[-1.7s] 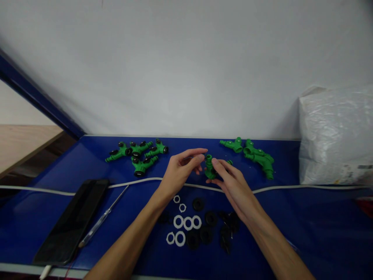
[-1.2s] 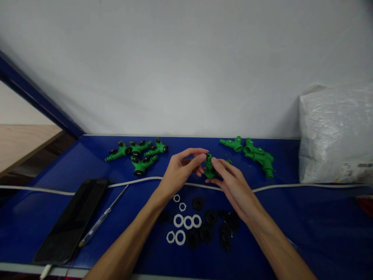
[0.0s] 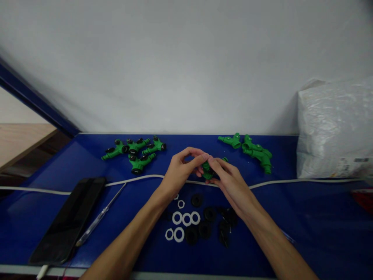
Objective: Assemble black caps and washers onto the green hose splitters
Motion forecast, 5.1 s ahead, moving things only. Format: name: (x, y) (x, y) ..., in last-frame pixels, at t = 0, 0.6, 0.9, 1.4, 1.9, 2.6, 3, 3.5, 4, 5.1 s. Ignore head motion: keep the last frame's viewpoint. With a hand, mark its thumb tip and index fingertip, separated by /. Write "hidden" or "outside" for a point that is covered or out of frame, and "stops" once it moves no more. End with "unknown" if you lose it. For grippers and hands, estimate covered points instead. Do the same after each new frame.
green hose splitter: (210, 168) (210, 169) (210, 169) (209, 170) (209, 168) (201, 167) (203, 164) (201, 166) (202, 165) (202, 162)
left hand: (209, 155)/(206, 157) (207, 156)/(210, 159) (207, 155)/(211, 159) (206, 157)/(205, 164) (207, 153)/(212, 154) (198, 148)/(199, 152) (197, 146)/(201, 148) (197, 147)/(206, 151) (195, 145)/(198, 149) (204, 155)/(203, 143)
right hand: (207, 157)/(203, 167) (207, 158)/(205, 165) (208, 158)/(206, 165) (204, 161)/(202, 169) (211, 156)/(204, 163) (203, 163)/(199, 162) (203, 162)/(202, 159) (204, 165)/(200, 162) (203, 162)/(201, 160) (205, 163)/(209, 148)

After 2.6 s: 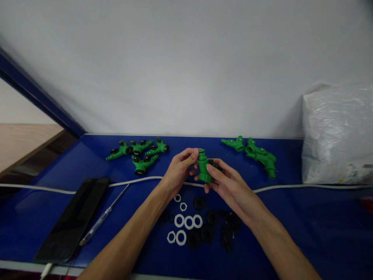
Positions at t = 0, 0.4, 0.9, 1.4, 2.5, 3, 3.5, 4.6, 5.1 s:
green hose splitter: (205, 170) (207, 166) (204, 169) (205, 167) (205, 164) (208, 164) (188, 147) (202, 158) (203, 156)
white washer: (198, 222) (198, 222) (198, 222) (198, 222) (198, 222) (198, 222) (198, 222) (206, 161) (205, 159)
left hand: (201, 151)/(202, 155) (200, 149)/(204, 150) (200, 150)/(209, 154) (199, 148)/(201, 152) (207, 157)/(206, 145) (213, 168)/(212, 158) (183, 140)/(187, 145) (199, 154)/(201, 153) (197, 155)/(200, 153)
right hand: (206, 166)/(202, 164) (206, 165)/(205, 162) (207, 167)/(204, 165) (207, 165)/(205, 163) (208, 166)/(212, 150) (218, 159)/(212, 154) (198, 208)/(192, 205) (207, 158)/(211, 160) (207, 158)/(205, 151)

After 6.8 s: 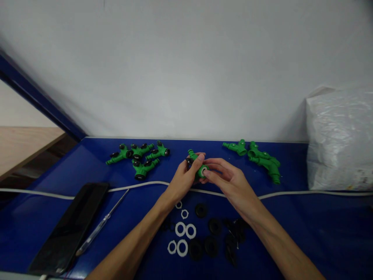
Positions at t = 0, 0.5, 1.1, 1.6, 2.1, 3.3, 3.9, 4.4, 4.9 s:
green hose splitter: (197, 165) (197, 166) (197, 163) (199, 159) (201, 160) (202, 161) (202, 162) (203, 161) (206, 161)
white washer: (204, 171) (203, 173) (204, 171) (207, 166) (209, 168) (210, 168) (210, 168) (213, 164) (212, 165)
left hand: (205, 155)/(206, 155) (202, 157)/(204, 159) (201, 155)/(202, 154) (201, 154)/(202, 155) (206, 156)/(204, 156) (207, 158)/(205, 159) (207, 159)/(205, 158) (206, 159)/(205, 159) (205, 157)/(204, 162)
right hand: (203, 171)/(201, 162) (201, 173)/(204, 169) (202, 170)/(202, 168) (206, 165)/(201, 160) (206, 166)/(206, 165) (207, 165)/(207, 166) (208, 166)/(209, 167) (210, 163)/(208, 160) (213, 165)/(208, 157)

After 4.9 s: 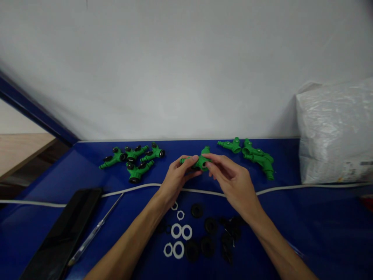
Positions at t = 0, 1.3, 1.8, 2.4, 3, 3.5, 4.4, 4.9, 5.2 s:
white washer: (205, 164) (201, 171) (200, 171) (201, 172) hidden hidden hidden hidden hidden
left hand: (199, 157)/(198, 162) (200, 158)/(205, 154) (200, 157)/(204, 153) (201, 158)/(205, 155) (201, 158)/(206, 158) (200, 159)/(205, 158) (200, 158)/(201, 153) (199, 158)/(198, 158) (200, 159)/(201, 159)
right hand: (206, 164)/(202, 157) (199, 171)/(204, 167) (199, 170)/(204, 167) (198, 172)/(203, 169) (197, 174)/(204, 170) (197, 174)/(204, 170) (200, 167)/(206, 165) (201, 167)/(208, 163) (203, 165)/(210, 163)

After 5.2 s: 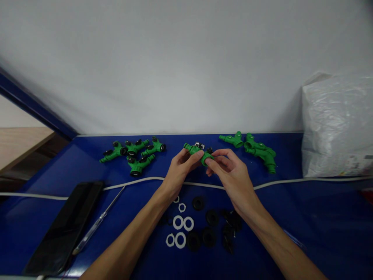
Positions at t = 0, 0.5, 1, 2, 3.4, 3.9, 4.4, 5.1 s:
green hose splitter: (199, 153) (201, 154) (200, 159) (181, 155) (194, 161) stops
white washer: hidden (207, 157) (203, 161) (184, 149) hidden hidden hidden hidden
black threaded cap: (198, 203) (198, 203) (198, 203) (198, 203) (203, 161) (200, 163) stops
left hand: (203, 152)/(203, 152) (201, 152)/(194, 148) (202, 149)/(197, 157) (181, 142)/(186, 142) (194, 151)/(192, 145) (195, 151)/(194, 146) (196, 151)/(197, 147) (194, 149)/(198, 147)
right hand: (205, 157)/(212, 156) (207, 155)/(212, 154) (205, 162)/(203, 156) (191, 206)/(193, 198) (201, 167)/(200, 156) (204, 168)/(194, 160) (198, 172)/(197, 159) (199, 170)/(198, 158)

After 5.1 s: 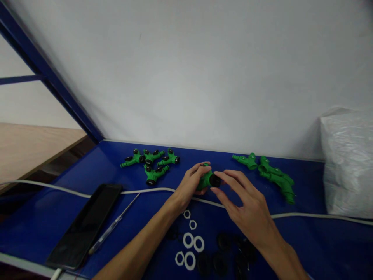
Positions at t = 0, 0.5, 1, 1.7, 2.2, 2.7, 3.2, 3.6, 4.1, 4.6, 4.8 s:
right hand: (216, 188)/(214, 175) (219, 185)/(217, 176) (217, 189)/(211, 177) (213, 190)/(214, 179) (213, 189)/(214, 180) (213, 190)/(210, 180) (215, 184)/(219, 185) (213, 188)/(212, 180) (215, 184)/(219, 185) (213, 189)/(213, 187) (214, 186)/(216, 186)

